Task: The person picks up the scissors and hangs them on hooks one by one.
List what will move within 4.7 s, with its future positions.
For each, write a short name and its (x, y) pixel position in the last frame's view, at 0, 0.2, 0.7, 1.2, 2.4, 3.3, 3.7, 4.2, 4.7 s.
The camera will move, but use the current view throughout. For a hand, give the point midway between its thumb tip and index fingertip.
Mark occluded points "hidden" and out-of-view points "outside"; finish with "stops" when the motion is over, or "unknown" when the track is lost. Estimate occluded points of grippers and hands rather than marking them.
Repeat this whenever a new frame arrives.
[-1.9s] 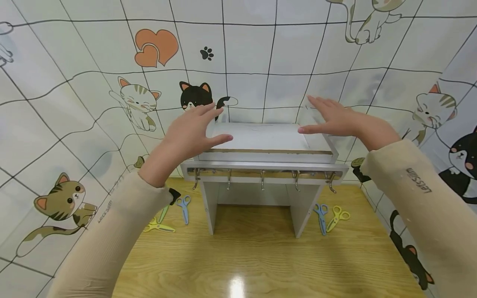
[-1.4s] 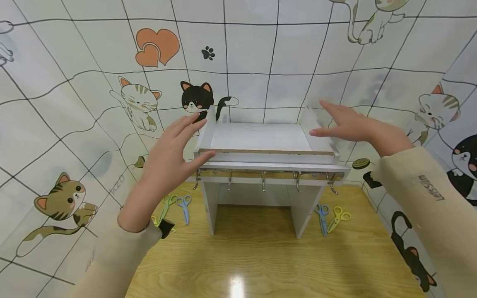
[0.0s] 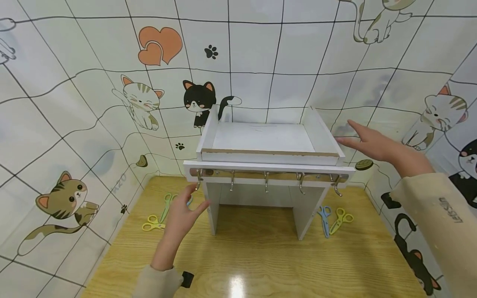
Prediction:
blue plastic scissors: (325, 219) (325, 219) (325, 219) (325, 219) (325, 219) (324, 217) (325, 218) (338, 200) (366, 164)
right hand: (346, 129) (349, 134) (351, 159) (338, 180) (325, 222) (329, 230) (330, 224) (354, 203) (385, 179)

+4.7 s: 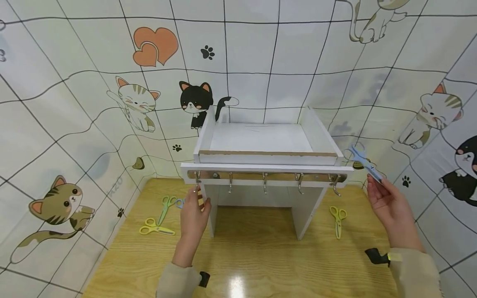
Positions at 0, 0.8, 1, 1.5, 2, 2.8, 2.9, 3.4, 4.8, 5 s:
blue plastic scissors: (364, 163) (363, 191) (357, 196) (343, 204) (335, 201) (328, 200) stops
right hand: (383, 178) (379, 199) (374, 204) (362, 210) (350, 210) (352, 207) (352, 208) (344, 218) (343, 232) (343, 230)

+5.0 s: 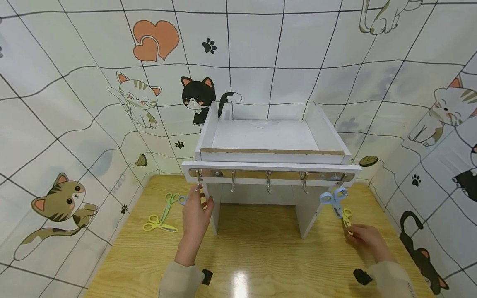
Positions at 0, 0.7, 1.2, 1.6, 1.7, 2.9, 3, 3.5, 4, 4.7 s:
yellow plastic scissors: (346, 221) (366, 201) (384, 183) (376, 186) (374, 187) (316, 207) (314, 207) (305, 207) (297, 199) (297, 199)
right hand: (349, 229) (378, 216) (393, 203) (386, 207) (384, 209) (335, 223) (333, 223) (319, 223) (316, 225) (317, 209)

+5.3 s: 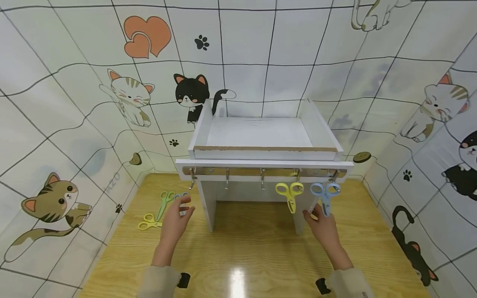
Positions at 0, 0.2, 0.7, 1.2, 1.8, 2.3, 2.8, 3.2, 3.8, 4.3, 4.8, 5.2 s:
blue plastic scissors: (183, 201) (183, 201) (183, 201) (183, 205) (185, 201) (178, 196) (134, 157) (144, 160) (233, 195) (251, 202) (252, 199) (258, 193)
left hand: (195, 203) (190, 204) (186, 209) (185, 213) (184, 220) (182, 206) (155, 174) (171, 182) (240, 222) (255, 226) (252, 225) (238, 226)

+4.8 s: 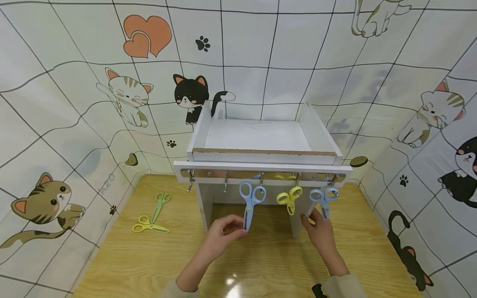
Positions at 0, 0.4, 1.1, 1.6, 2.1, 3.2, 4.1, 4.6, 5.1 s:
light green plastic scissors: (160, 204) (160, 204) (160, 204) (160, 204) (160, 204) (165, 204) (141, 167) (141, 151) (202, 191)
left hand: (250, 229) (236, 229) (179, 211) (158, 202) (159, 211) (164, 220) (149, 183) (155, 178) (205, 218)

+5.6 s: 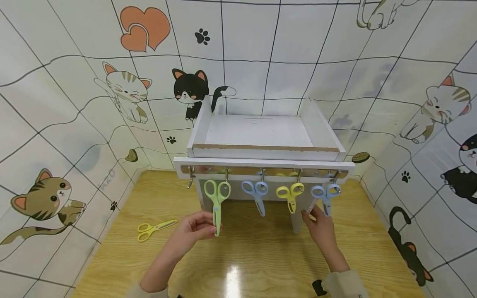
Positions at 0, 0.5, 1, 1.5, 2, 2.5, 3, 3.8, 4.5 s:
light green plastic scissors: (217, 202) (223, 193) stops
yellow plastic scissors: (153, 229) (153, 229) (153, 229) (153, 227) (160, 220) (165, 223) (163, 221) (171, 217) (165, 180)
left hand: (220, 226) (202, 215) (169, 215) (171, 224) (175, 229) (157, 231) (155, 235) (173, 231) (174, 206)

